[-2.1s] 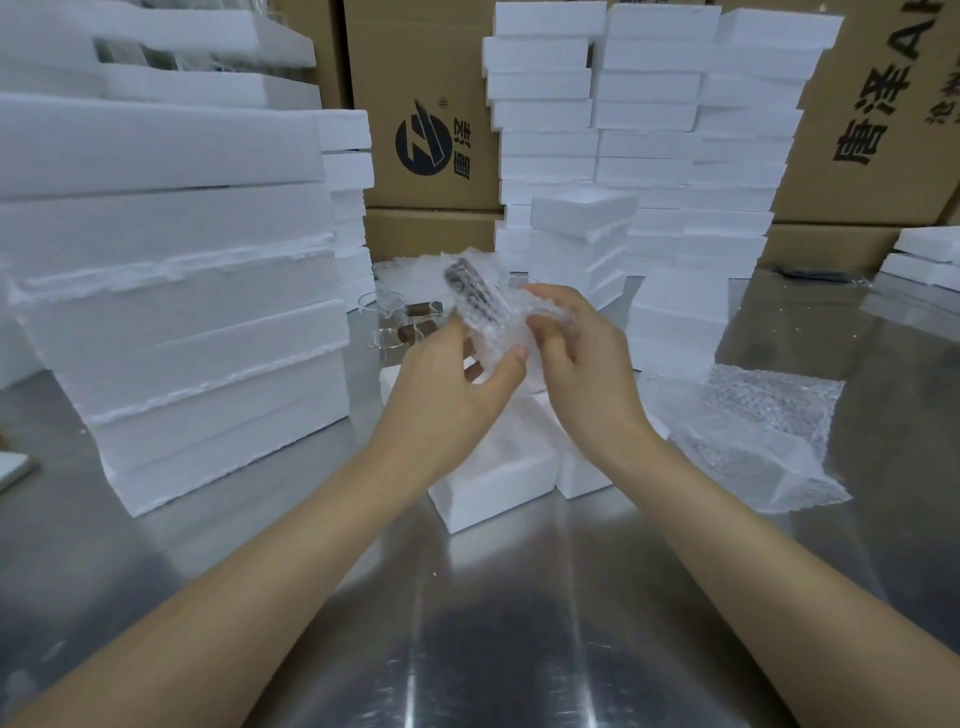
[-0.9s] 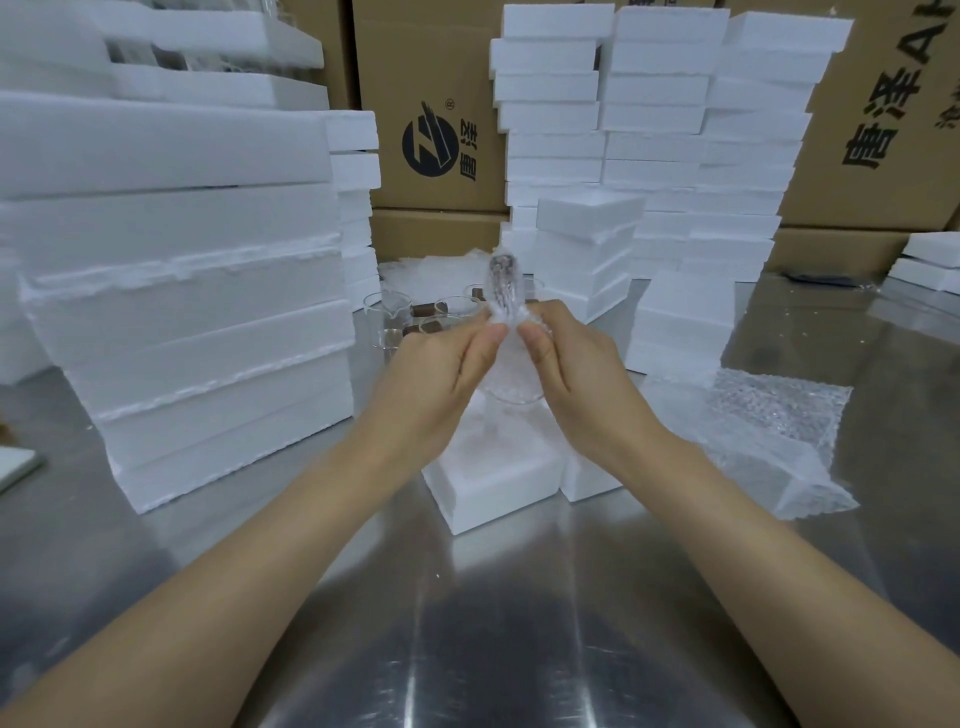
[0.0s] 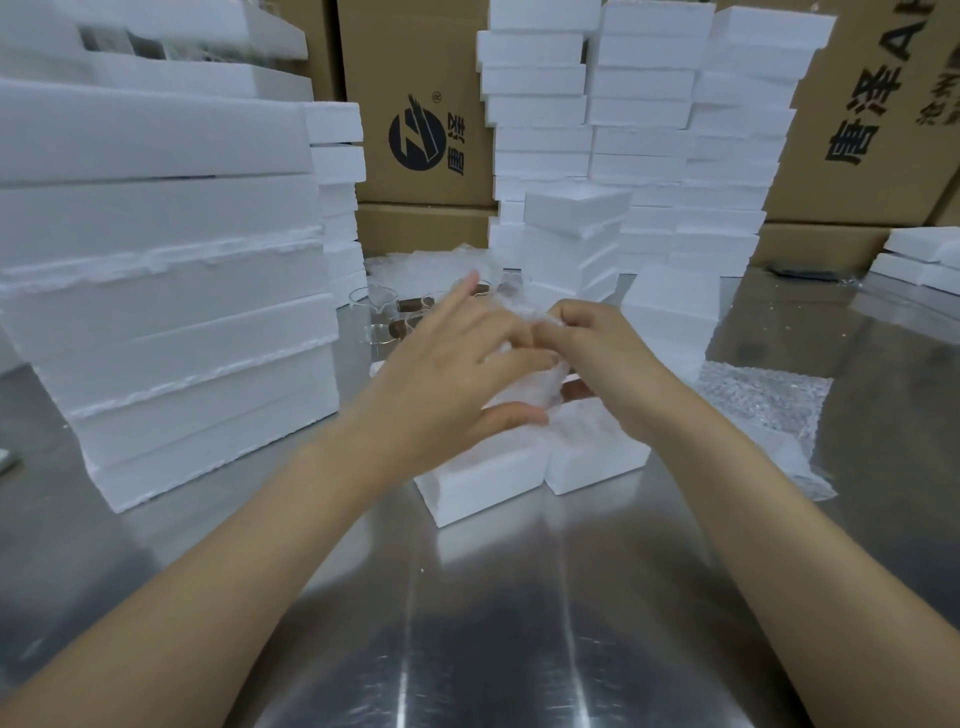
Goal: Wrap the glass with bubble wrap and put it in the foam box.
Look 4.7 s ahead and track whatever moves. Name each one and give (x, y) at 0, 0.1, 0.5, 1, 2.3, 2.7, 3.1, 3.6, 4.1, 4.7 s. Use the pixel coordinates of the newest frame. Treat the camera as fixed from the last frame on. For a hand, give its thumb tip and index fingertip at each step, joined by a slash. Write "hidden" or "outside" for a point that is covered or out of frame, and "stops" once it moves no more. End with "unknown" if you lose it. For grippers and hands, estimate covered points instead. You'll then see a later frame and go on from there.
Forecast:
bubble-wrapped glass with wooden handle: (528, 342) (522, 339) (498, 338) (480, 301) (435, 324) (454, 341) (481, 387) (484, 386) (441, 383) (441, 383)
white foam box base: (483, 471) (483, 471) (483, 471) (483, 471) (436, 457) (439, 427) (493, 405) (488, 405) (452, 412) (459, 432)
white foam box lid: (593, 447) (593, 447) (593, 447) (593, 447) (568, 479) (524, 502) (514, 496) (511, 498) (511, 497) (545, 342)
left hand: (541, 399)/(535, 345) (539, 401)/(533, 362) (488, 310)/(510, 316) (474, 275)/(467, 309) (456, 290)/(387, 344) (481, 347)/(426, 373) (481, 395)/(423, 402) (477, 378)/(441, 399) (388, 280)/(412, 330) (378, 389)/(389, 397)
right hand: (524, 333)/(538, 344) (514, 330)/(532, 345) (511, 292)/(478, 317) (538, 293)/(507, 310) (501, 399)/(464, 393) (527, 413)/(492, 410) (517, 414)/(512, 398) (516, 416)/(513, 403) (543, 438)/(514, 409) (605, 352)/(593, 334)

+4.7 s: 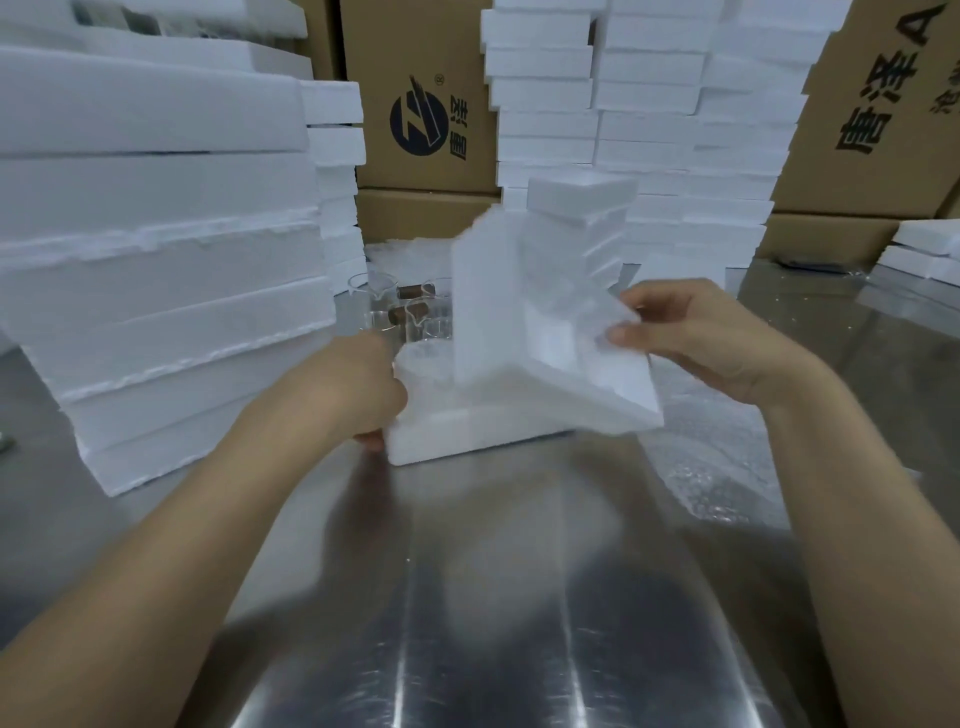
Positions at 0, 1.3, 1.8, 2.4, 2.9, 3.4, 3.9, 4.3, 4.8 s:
white foam box base: (458, 420) (489, 419) (489, 419) (489, 422) (499, 426) (528, 404) (534, 404) (551, 368) (741, 280)
white foam box lid: (547, 327) (492, 341) (492, 351) (496, 359) (500, 358) (526, 336) (532, 340) (555, 298) (740, 226)
left hand: (376, 375)/(387, 384) (403, 282)/(391, 297) (413, 319)/(426, 320) (411, 333)/(421, 336) (401, 327)/(423, 328) (432, 305)/(470, 312) (447, 320)/(487, 334) (444, 289)/(486, 309) (457, 332)/(487, 368)
right hand: (608, 340)/(596, 322) (539, 328)/(519, 303) (530, 327)/(532, 327) (549, 327)/(532, 309) (570, 310)/(532, 325) (595, 291)/(563, 315) (609, 274)/(569, 324) (636, 252)/(602, 277) (774, 225)/(800, 258)

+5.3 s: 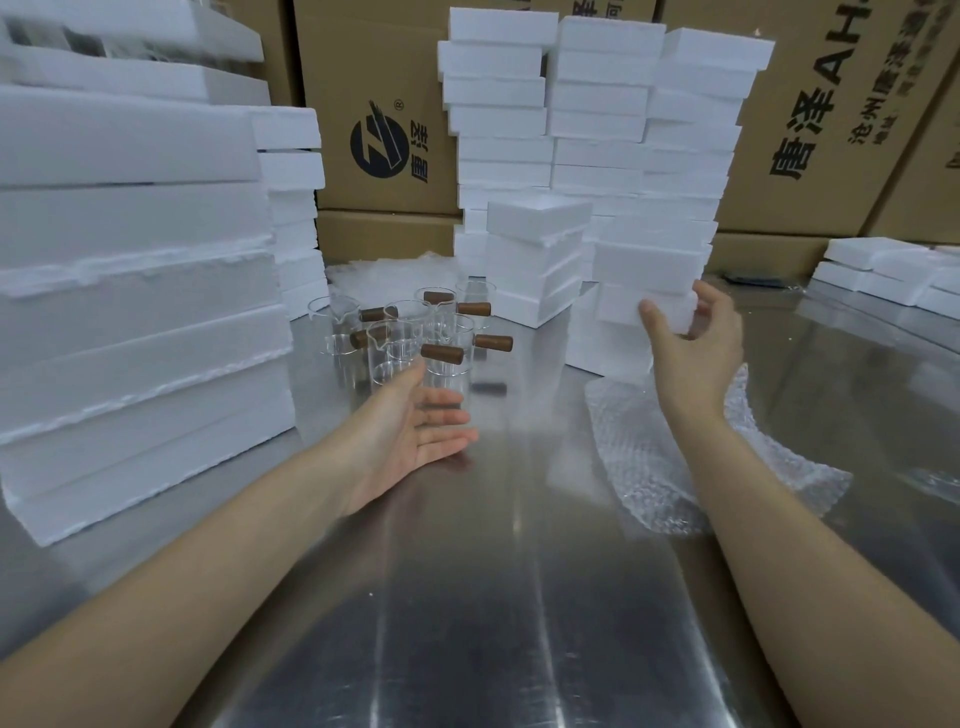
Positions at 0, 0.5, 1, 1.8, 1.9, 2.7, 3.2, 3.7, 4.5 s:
white foam box half: (537, 215) (537, 215) (537, 215) (514, 219) (510, 220) (453, 488) (488, 497) (487, 495) (404, 442)
white foam box half: (534, 252) (534, 252) (534, 252) (534, 252) (534, 252) (534, 252) (502, 254) (473, 171) (537, 462)
left hand: (423, 358)/(466, 400) (431, 363)/(474, 405) (434, 365)/(477, 409) (431, 372)/(458, 390) (435, 373)/(459, 391) (414, 367)/(427, 358) (418, 372)/(433, 364) (438, 385)/(463, 362) (384, 357)/(426, 336)
right hand: (651, 300)/(691, 280) (634, 299)/(672, 284) (559, 362)/(548, 330) (531, 248)/(524, 198) (546, 248)/(533, 211) (498, 566)/(461, 505) (516, 268)/(517, 236) (507, 194)/(502, 138) (494, 374)/(498, 368)

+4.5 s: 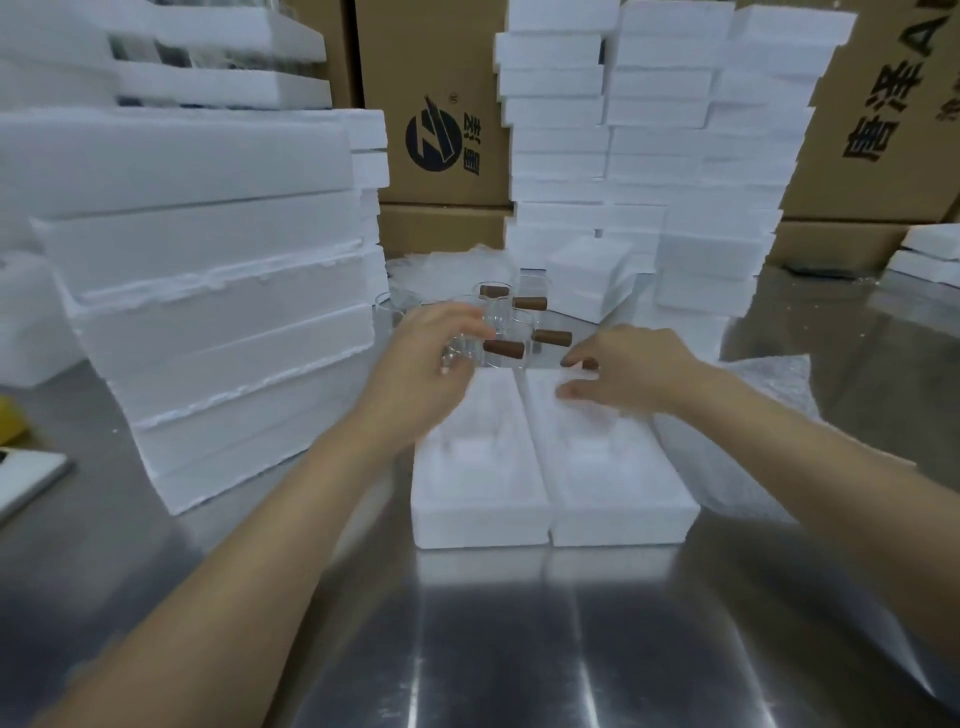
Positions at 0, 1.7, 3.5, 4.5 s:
white foam box half: (606, 458) (600, 486) stops
glass cup with wooden handle: (473, 347) (473, 347) hidden (578, 202)
clear bubble wrap bag: (447, 276) (427, 260) hidden (503, 354)
left hand: (458, 353)/(497, 333) (570, 454)/(533, 466) unknown
right hand: (558, 370)/(560, 364) (461, 268)/(455, 277) unknown

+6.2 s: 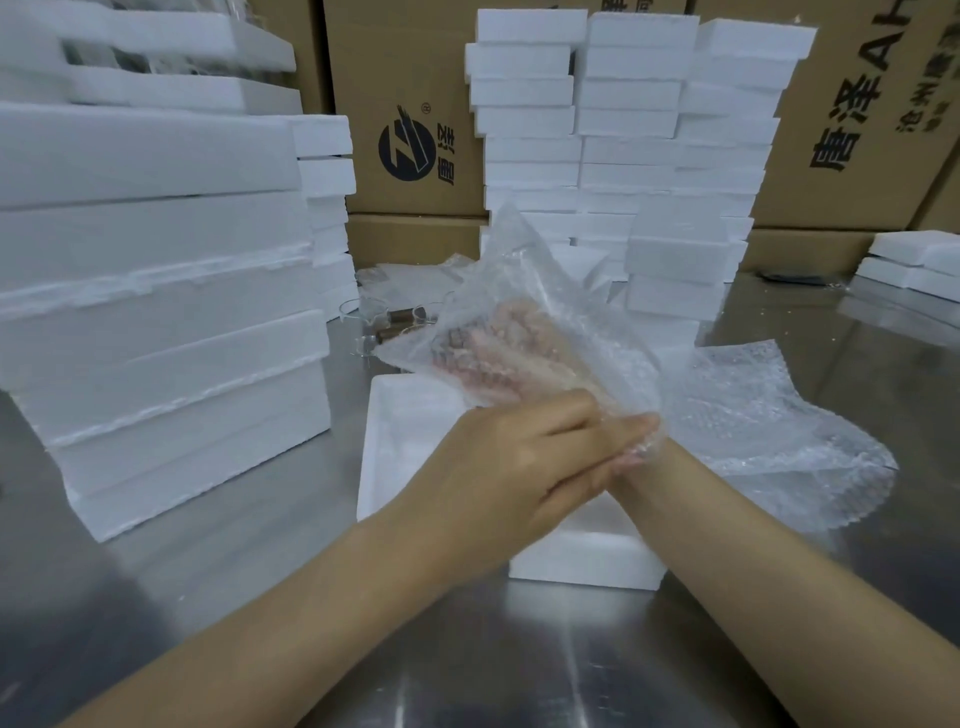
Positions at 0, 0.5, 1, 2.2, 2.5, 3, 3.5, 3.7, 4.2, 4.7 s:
glass cup with wooden handle: hidden (468, 338) (451, 319) (478, 357) (441, 319) (525, 339) (493, 339) (428, 325) (464, 349) (420, 318)
clear bubble wrap bag: hidden (526, 353) (520, 338) (521, 321) (461, 308) (524, 331) (493, 336) (431, 325) (464, 349) (426, 310)

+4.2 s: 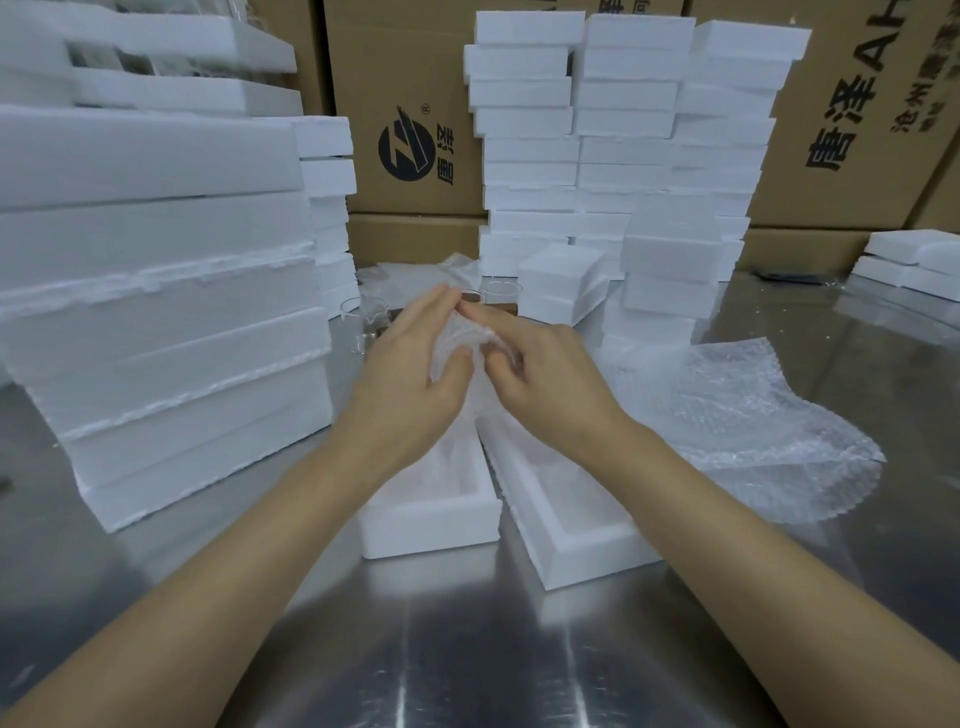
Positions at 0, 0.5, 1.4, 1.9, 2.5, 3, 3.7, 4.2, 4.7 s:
white foam box half: (434, 492) (434, 492) (434, 492) (434, 492) (434, 492) (434, 492) (416, 461) (448, 463) (448, 463)
glass cup with wooden handle: (462, 345) (419, 315) (433, 349) (483, 340) (471, 338) (506, 344) (445, 319) (472, 333) (468, 356)
clear bubble wrap bag: (462, 345) (425, 307) (433, 338) (483, 332) (471, 334) (509, 338) (444, 327) (472, 336) (466, 364)
left hand: (468, 340)/(456, 273) (425, 341)/(435, 311) (431, 368)/(453, 364) (468, 327)/(491, 318) (436, 354)/(454, 336) (514, 401)/(495, 353) (442, 324)/(457, 319) (445, 335)/(449, 350) (456, 334)/(460, 254)
right hand: (492, 342)/(454, 288) (441, 342)/(447, 272) (421, 365)/(416, 340) (476, 344)/(467, 349) (468, 336)/(472, 322) (508, 318)/(528, 318) (482, 440)/(440, 429) (483, 332)/(454, 318) (477, 345)/(449, 334)

